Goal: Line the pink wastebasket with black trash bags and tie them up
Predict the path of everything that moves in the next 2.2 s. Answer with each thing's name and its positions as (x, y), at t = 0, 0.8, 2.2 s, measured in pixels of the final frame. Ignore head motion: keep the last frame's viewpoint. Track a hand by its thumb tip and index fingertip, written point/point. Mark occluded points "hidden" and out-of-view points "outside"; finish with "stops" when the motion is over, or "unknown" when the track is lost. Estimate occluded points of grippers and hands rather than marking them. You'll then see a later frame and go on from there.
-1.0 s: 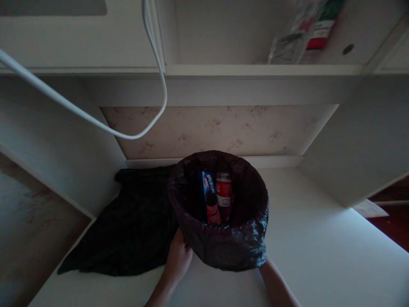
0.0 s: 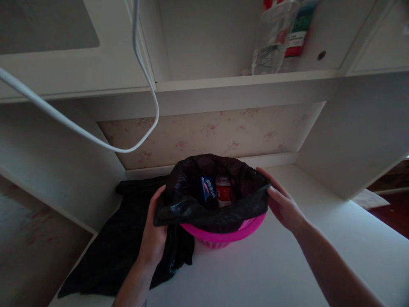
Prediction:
black trash bag filled with rubbish: (214, 198) (215, 189) (212, 192)
left hand: (171, 206)/(163, 188) (123, 176)/(119, 169) (156, 160)/(157, 157)
right hand: (265, 186)/(256, 170) (292, 156)/(291, 147) (272, 141)/(258, 147)

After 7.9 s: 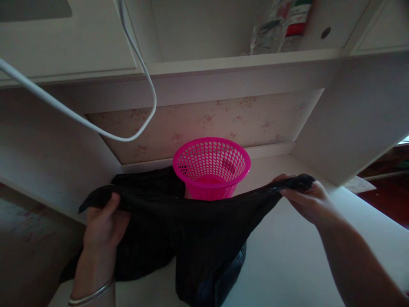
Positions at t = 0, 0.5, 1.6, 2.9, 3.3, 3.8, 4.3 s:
black trash bag filled with rubbish: (208, 243) (213, 235) (212, 261) (217, 260) (217, 260) (224, 251) (228, 256)
left hand: (120, 186)/(118, 187) (115, 184)/(109, 184) (181, 206)/(188, 210) (208, 224)/(211, 215) (208, 217)/(202, 221) (234, 257)/(235, 223) (227, 238)/(232, 232)
right hand: (277, 191)/(277, 182) (307, 185)/(314, 178) (245, 218)/(238, 220) (234, 237)/(224, 251) (235, 243)/(227, 254) (228, 236)/(226, 232) (245, 219)/(250, 190)

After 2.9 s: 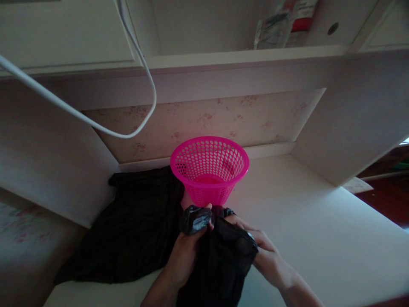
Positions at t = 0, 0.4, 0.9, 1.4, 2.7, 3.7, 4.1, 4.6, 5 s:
black trash bag filled with rubbish: (217, 264) (217, 265) (225, 255) (229, 260) (219, 274) (219, 267) (217, 281) (226, 290) (227, 292)
left hand: (208, 226)/(211, 216) (209, 219)/(202, 223) (235, 262)/(236, 225) (228, 241)/(232, 234) (224, 249)/(232, 237) (214, 233)/(226, 227) (214, 237)/(229, 245) (241, 267)/(226, 283) (232, 284)/(227, 281)
right hand: (236, 241)/(225, 255) (236, 247)/(228, 258) (229, 239)/(227, 235) (247, 221)/(252, 191) (229, 268)/(219, 257) (212, 282)/(223, 236) (236, 246)/(226, 256) (236, 241)/(216, 219) (229, 215)/(225, 225)

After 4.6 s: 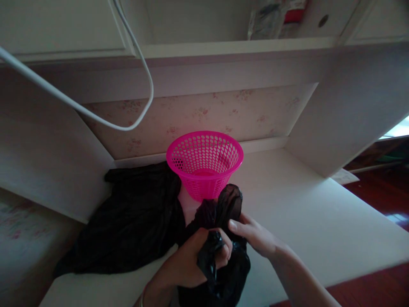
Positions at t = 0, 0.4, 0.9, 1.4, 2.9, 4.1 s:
black trash bag filled with rubbish: (220, 269) (221, 271) (213, 267) (214, 267) (228, 256) (219, 263)
left hand: (234, 247)/(221, 263) (226, 264)/(222, 262) (222, 237)/(212, 228) (211, 241)/(212, 242) (213, 242)/(225, 230) (242, 226)/(248, 230)
right hand: (230, 226)/(212, 208) (223, 202)/(220, 212) (268, 264)/(223, 248) (219, 236)/(217, 216) (237, 211)/(233, 205) (265, 202)/(274, 185)

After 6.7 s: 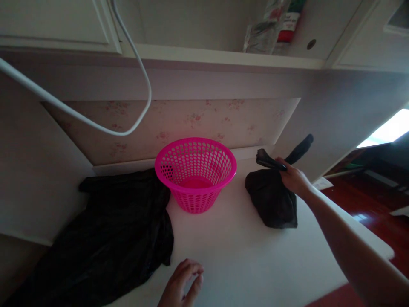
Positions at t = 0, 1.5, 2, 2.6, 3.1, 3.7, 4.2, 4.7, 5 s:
black trash bag filled with rubbish: (273, 196) (276, 210) stops
empty black trash bag: (112, 239) (117, 259) (116, 271) hidden (188, 105) (184, 150) (184, 159) (181, 195) (170, 236)
pink plastic wastebasket: (196, 175) (196, 175) (196, 175) (196, 175) (196, 175) (196, 175) (196, 175) (207, 218) (223, 255)
left hand: (202, 277)/(205, 276) (100, 253)/(102, 248) (94, 248)/(102, 241) (67, 220)/(70, 192) (179, 124)/(176, 106) (153, 166)/(154, 162) (142, 148)/(151, 157) (132, 197)/(128, 200) (111, 193)/(125, 206)
right hand: (280, 168)/(276, 159) (163, 247)/(156, 227) (145, 240)/(152, 218) (129, 242)/(117, 206) (202, 135)/(197, 125) (231, 132)/(231, 129) (232, 132)/(228, 140) (235, 165)/(234, 159) (263, 168)/(260, 151)

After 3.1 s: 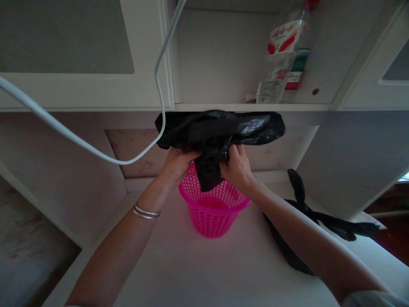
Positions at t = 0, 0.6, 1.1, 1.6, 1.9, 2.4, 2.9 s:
empty black trash bag: (214, 141) (206, 173) (204, 180) (203, 212) (193, 248) (201, 252) (215, 230)
pink plastic wastebasket: (214, 203) (214, 203) (214, 203) (226, 238) (242, 274) stops
left hand: (205, 153)/(203, 139) (178, 184)/(178, 180) (171, 167)/(176, 175) (161, 209)/(158, 212) (147, 204)/(155, 217) (169, 216)/(169, 195) (165, 225)/(166, 217)
right hand: (221, 161)/(217, 152) (247, 158)/(247, 155) (248, 158)/(244, 164) (252, 189)/(250, 184) (280, 196)/(277, 179) (242, 198)/(254, 217) (259, 208)/(254, 189)

